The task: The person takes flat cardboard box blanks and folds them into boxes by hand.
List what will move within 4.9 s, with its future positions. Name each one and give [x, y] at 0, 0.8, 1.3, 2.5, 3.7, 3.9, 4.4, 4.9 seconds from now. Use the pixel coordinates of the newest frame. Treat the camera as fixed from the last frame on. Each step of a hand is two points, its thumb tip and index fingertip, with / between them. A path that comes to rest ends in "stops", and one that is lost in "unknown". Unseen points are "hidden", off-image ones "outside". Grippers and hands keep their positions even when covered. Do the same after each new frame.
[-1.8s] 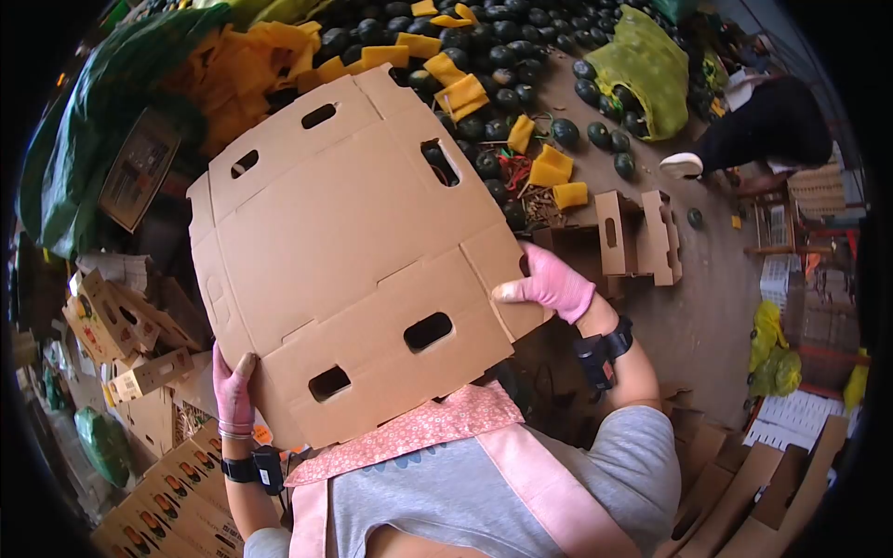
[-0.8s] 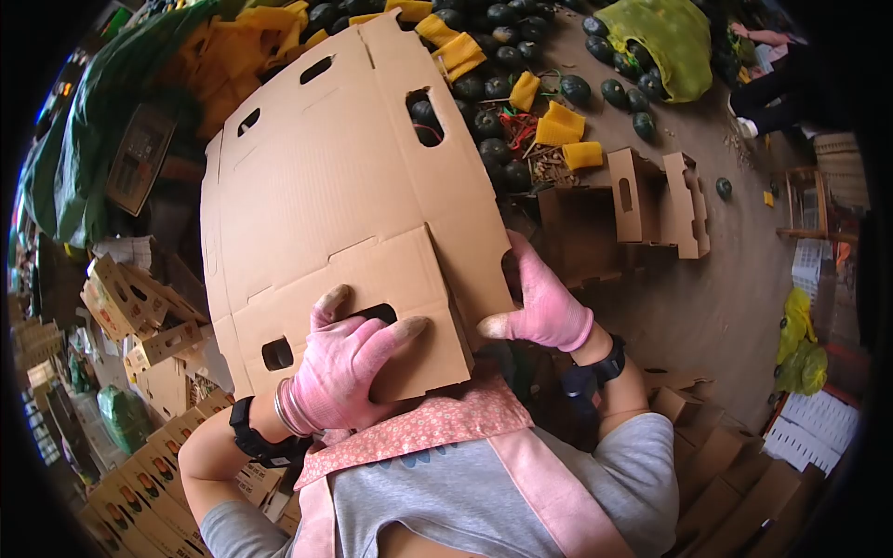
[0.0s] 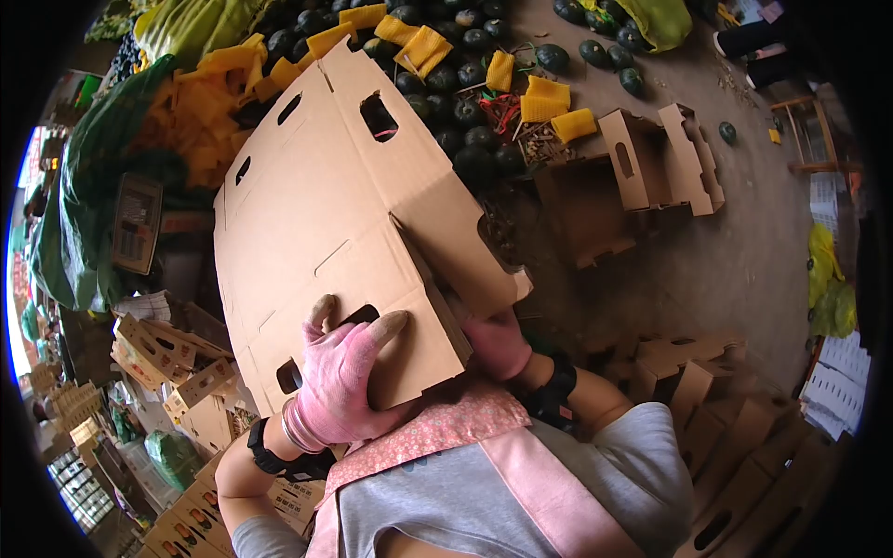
stack of flat cardboard box blanks: [342, 223] [316, 233] [311, 247] [315, 250] [240, 375] [222, 405] [214, 373] [224, 384]
left hand: [411, 399]/[401, 312] [401, 388]/[382, 298] [399, 394]/[378, 293] [420, 389]/[426, 331] [326, 466]/[329, 447] [314, 452]/[293, 408] [294, 399]/[275, 375] [299, 408]/[303, 403]
right hand: [449, 309]/[441, 276] [468, 298]/[447, 271] [473, 321]/[479, 262] [522, 324]/[513, 299] [275, 419]/[275, 387] [250, 435]/[262, 408] [227, 428]/[250, 401] [229, 426]/[250, 402]

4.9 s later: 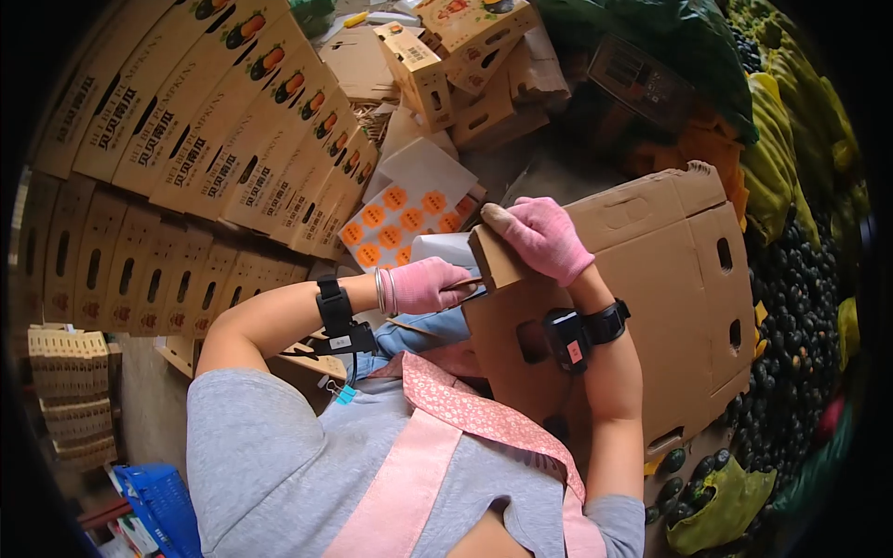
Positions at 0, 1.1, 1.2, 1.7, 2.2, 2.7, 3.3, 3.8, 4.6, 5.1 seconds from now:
stack of flat cardboard box blanks: [621, 314] [679, 340] [698, 368] [664, 368] [680, 339] [682, 365] stops
brown cardboard tray box: hidden hidden hidden [674, 377] [695, 351] [688, 391] [686, 444] [638, 392] [641, 381] [604, 387]
left hand: [470, 289]/[467, 286] [414, 261]/[406, 214] [506, 226]/[513, 180] [577, 241]/[578, 214] [543, 228]/[554, 174] [530, 327]/[587, 291] [561, 271]/[542, 234] [451, 371]/[474, 337] [489, 367]/[547, 368] [457, 387]/[480, 390]
right hand: [486, 211]/[498, 235] [484, 271]/[502, 225] [599, 326]/[666, 296] [643, 460]/[654, 475] [649, 421]/[681, 426] [578, 459]/[617, 427] [663, 472]/[655, 475] [553, 531]/[569, 495] [645, 516]/[653, 505] [498, 481]/[507, 465]

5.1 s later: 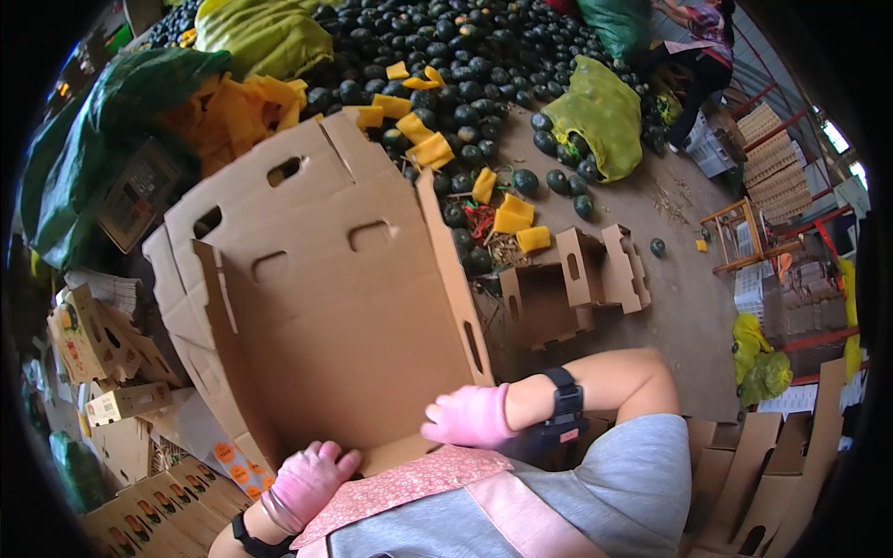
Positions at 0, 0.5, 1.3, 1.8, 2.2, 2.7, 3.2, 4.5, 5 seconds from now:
brown cardboard tray box: [349, 356] [346, 338] [363, 398] [421, 270] [576, 299] stops
brown cardboard tray box: hidden hidden hidden [306, 288] [318, 281] [309, 268] [321, 312] [300, 328] [343, 363]
left hand: [345, 481]/[352, 459] [203, 300]/[215, 267] [278, 400]/[258, 349] [244, 384]/[197, 342] [241, 418]/[219, 398] [222, 427]/[179, 403] [254, 419]/[231, 415] [314, 430]/[314, 402] [285, 417]/[284, 391]
right hand: [459, 442]/[444, 430] [429, 238]/[432, 198] [408, 328]/[390, 282] [515, 278]/[518, 263] [537, 294]/[558, 278] [461, 303]/[489, 248] [436, 309]/[451, 293] [321, 381]/[271, 322] [455, 411]/[432, 397]

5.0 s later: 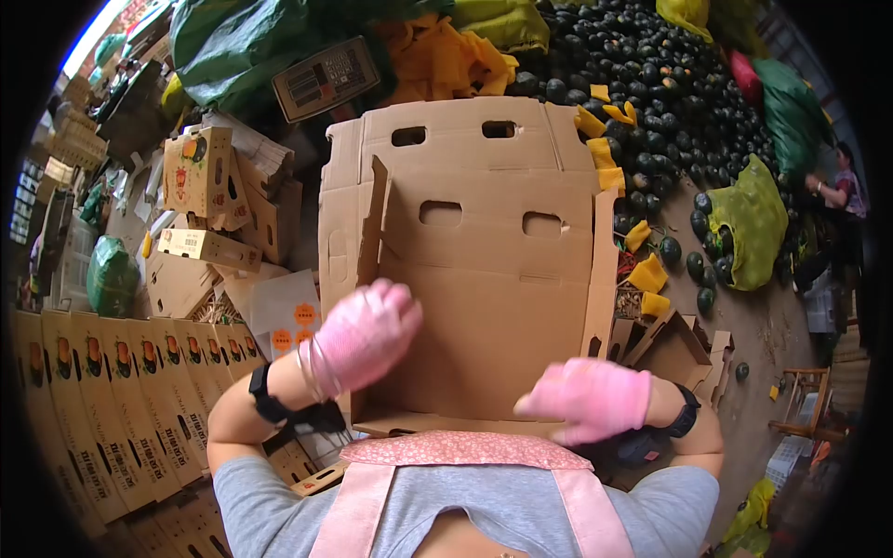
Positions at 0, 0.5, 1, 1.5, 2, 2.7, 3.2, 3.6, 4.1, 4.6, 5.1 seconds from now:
stack of flat cardboard box blanks: [453, 251] [453, 251] [453, 251] [453, 251] [453, 251] [453, 251] [491, 241] [489, 263] [505, 250] [539, 219] [539, 219]
brown cardboard tray box: [481, 321] [483, 315] [528, 348] [515, 374] [498, 359] [691, 348] stops
brown cardboard tray box: hidden hidden [511, 225] [511, 225] [511, 225] [479, 252] [484, 242] [507, 241] [501, 249] [491, 290] [493, 331]
left hand: [398, 339]/[411, 316] [369, 151]/[362, 130] [380, 251]/[355, 230] [393, 313]/[414, 264] [422, 277]/[418, 253] [345, 315]/[319, 284] [336, 316]/[317, 285] [336, 317]/[334, 290] [310, 309]/[317, 297] [285, 337]/[296, 318] [342, 454]/[361, 395]
right hand: [553, 411]/[543, 389] [597, 271]/[593, 250] [609, 294]/[608, 275] [576, 342]/[569, 291] [546, 277]/[545, 269] [622, 308]/[648, 290] [601, 320]/[625, 299] [629, 334]/[630, 316] [648, 284]/[624, 294] [640, 341]/[622, 323] [605, 481]/[585, 421]

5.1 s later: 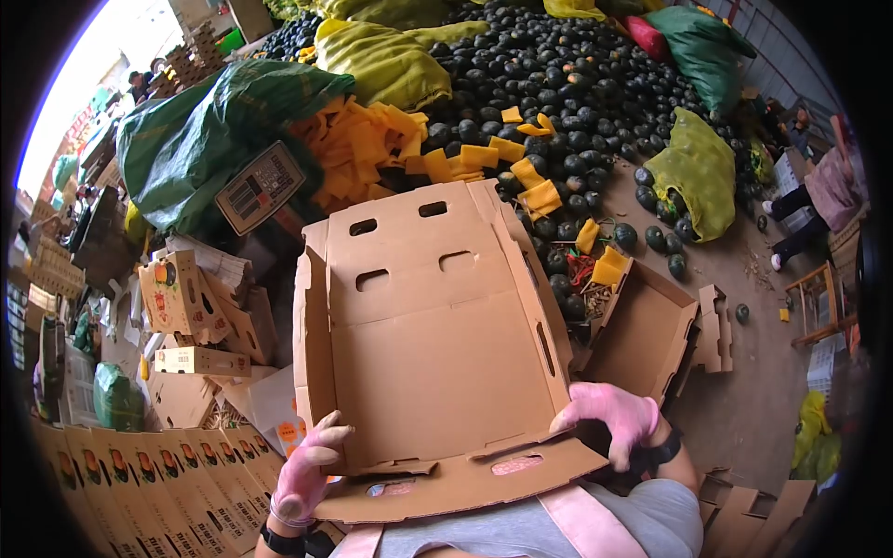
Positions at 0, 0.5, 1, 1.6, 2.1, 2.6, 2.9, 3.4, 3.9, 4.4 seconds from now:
brown cardboard tray box: [433, 377] [428, 339] [430, 364] [439, 374] [445, 394] [478, 373] [643, 340] [659, 342] stops
brown cardboard tray box: hidden hidden hidden hidden [415, 287] [415, 287] [415, 287] [415, 287] [425, 307] [434, 303]
thin cardboard scrap strip: hidden hidden hidden hidden [342, 284] [342, 284] [405, 306] hidden hidden hidden
left hand: [336, 506]/[340, 455] [405, 448]/[390, 416] [392, 470]/[413, 451] [328, 339]/[312, 311] [367, 382]/[366, 333] [365, 346]/[349, 302] [394, 405]/[399, 345] [380, 371]/[350, 313] [321, 379]/[297, 357] [308, 383]/[302, 365]
right hand: [592, 479]/[557, 430] [531, 400]/[551, 367] [517, 448]/[505, 429] [522, 301]/[518, 290] [512, 359]/[512, 310] [552, 325]/[552, 315] [671, 370]/[690, 358] [508, 346]/[554, 281] [525, 369]/[559, 322] [560, 353]/[564, 325]

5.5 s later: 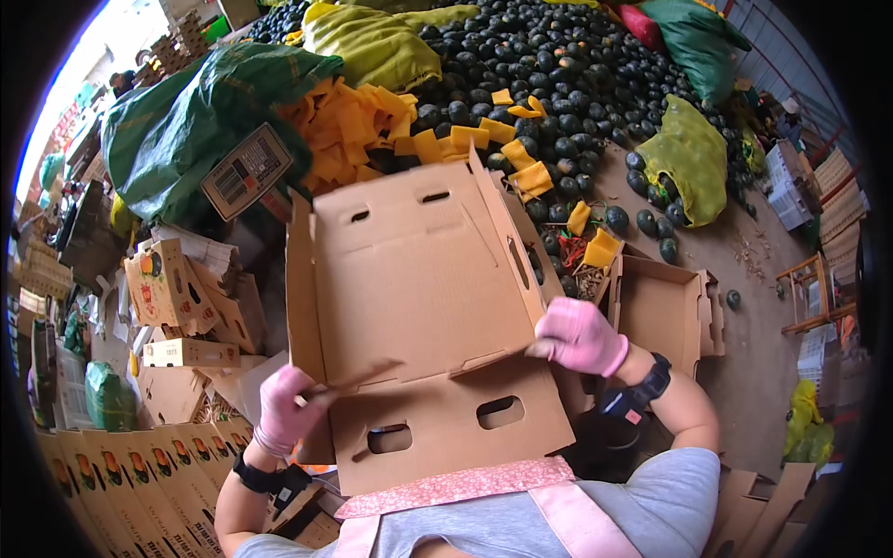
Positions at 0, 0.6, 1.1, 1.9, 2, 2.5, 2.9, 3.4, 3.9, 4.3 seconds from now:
brown cardboard tray box: [419, 307] [418, 305] [428, 296] [425, 298] [426, 296] [435, 319] [441, 345] [447, 343] [462, 343] [464, 342]
thin cardboard scrap strip: [477, 234] [477, 234] [477, 234] [477, 234] [477, 234] [477, 234] [444, 338] hidden hidden hidden
left hand: [326, 392]/[310, 396] [332, 405]/[324, 389] [390, 422]/[392, 378] [393, 421]/[407, 386] [394, 419]/[408, 385] [399, 440]/[412, 419] [429, 362]/[404, 348] [365, 315]/[359, 312] [332, 318]/[338, 299] [323, 320]/[315, 300]
right hand: [535, 345]/[546, 336] [536, 385]/[541, 377] [465, 332]/[499, 333] [471, 381]/[501, 367] [461, 355]/[489, 345] [505, 429]/[494, 415] [529, 286]/[556, 271] [541, 288]/[545, 256] [544, 302]/[532, 296] [540, 300]/[535, 269]

